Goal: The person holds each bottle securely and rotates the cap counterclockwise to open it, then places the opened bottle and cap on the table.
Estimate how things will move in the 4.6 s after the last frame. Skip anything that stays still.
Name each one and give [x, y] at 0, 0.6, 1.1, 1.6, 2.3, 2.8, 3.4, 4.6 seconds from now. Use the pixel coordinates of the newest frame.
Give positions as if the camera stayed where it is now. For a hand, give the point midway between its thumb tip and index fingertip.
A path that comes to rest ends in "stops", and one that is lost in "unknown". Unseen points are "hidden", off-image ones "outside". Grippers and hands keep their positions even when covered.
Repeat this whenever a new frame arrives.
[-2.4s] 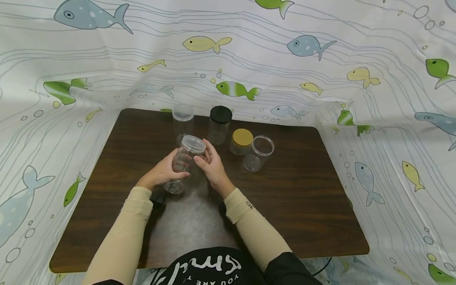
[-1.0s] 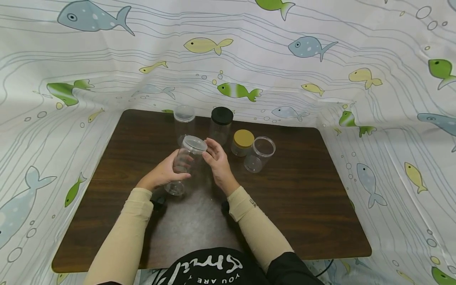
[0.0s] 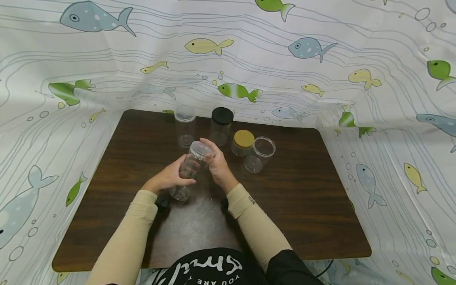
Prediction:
clear plastic lid: [202, 150] [198, 146] [199, 147] [203, 149] [201, 150] [197, 148] [198, 150] [191, 145]

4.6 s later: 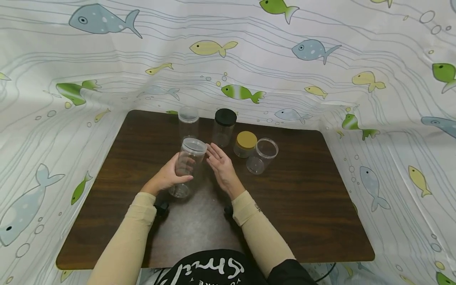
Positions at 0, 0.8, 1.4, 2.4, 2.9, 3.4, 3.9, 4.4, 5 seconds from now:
clear plastic lid: [195, 146] [203, 150] [200, 148] [202, 152] [208, 150] [224, 147] [224, 149] [223, 154] [222, 164]
left hand: [187, 166] [193, 171] [190, 169] [193, 172] [193, 173] [190, 172] [188, 169] [185, 164] [182, 162]
right hand: [205, 149] [196, 150] [204, 149] [198, 149] [205, 147] [222, 148] [222, 145] [218, 150] [216, 162]

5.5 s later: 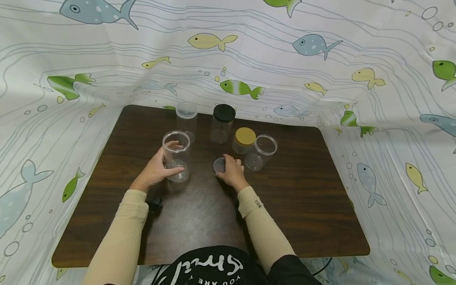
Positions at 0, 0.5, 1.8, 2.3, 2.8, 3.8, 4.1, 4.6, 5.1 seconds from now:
tall clear plastic jar: [177, 156] [172, 153] [157, 134] stops
left hand: [176, 156] [170, 152] [154, 130] [155, 132] [154, 134] [153, 137] stops
right hand: [215, 164] [215, 166] [215, 166] [215, 165] [216, 165] [218, 133] [218, 128] [218, 123] [217, 120]

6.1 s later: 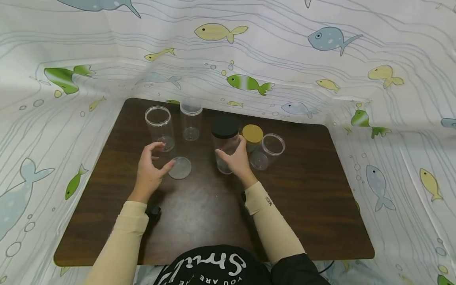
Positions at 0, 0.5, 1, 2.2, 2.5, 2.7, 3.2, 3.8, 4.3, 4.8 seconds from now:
clear jar with black lid: [227, 143] [216, 157] [218, 162] [216, 163] [219, 168] [218, 169] [217, 160] [219, 166] [217, 167] [214, 163]
left hand: [163, 151] [202, 143] [210, 148] [209, 146] [211, 150] [209, 150] [208, 146] [207, 147] [209, 150] [206, 147]
right hand: [223, 142] [214, 156] [214, 162] [214, 163] [215, 169] [213, 168] [215, 162] [221, 165] [213, 170] [210, 166]

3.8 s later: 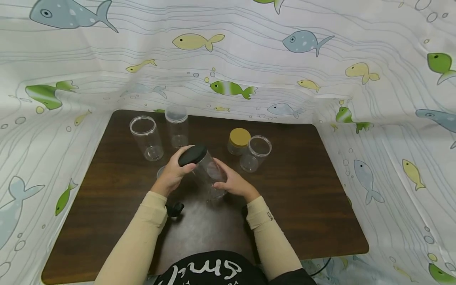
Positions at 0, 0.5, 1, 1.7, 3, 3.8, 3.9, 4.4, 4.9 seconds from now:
clear jar with black lid: [206, 170] [204, 172] [201, 168] [203, 174] [198, 175] [194, 168] [193, 168] [195, 175] [195, 171]
left hand: [192, 153] [195, 155] [191, 153] [191, 154] [185, 153] [181, 150] [180, 150] [178, 154] [179, 154]
right hand: [207, 169] [201, 175] [197, 171] [199, 174] [196, 178] [192, 173] stops

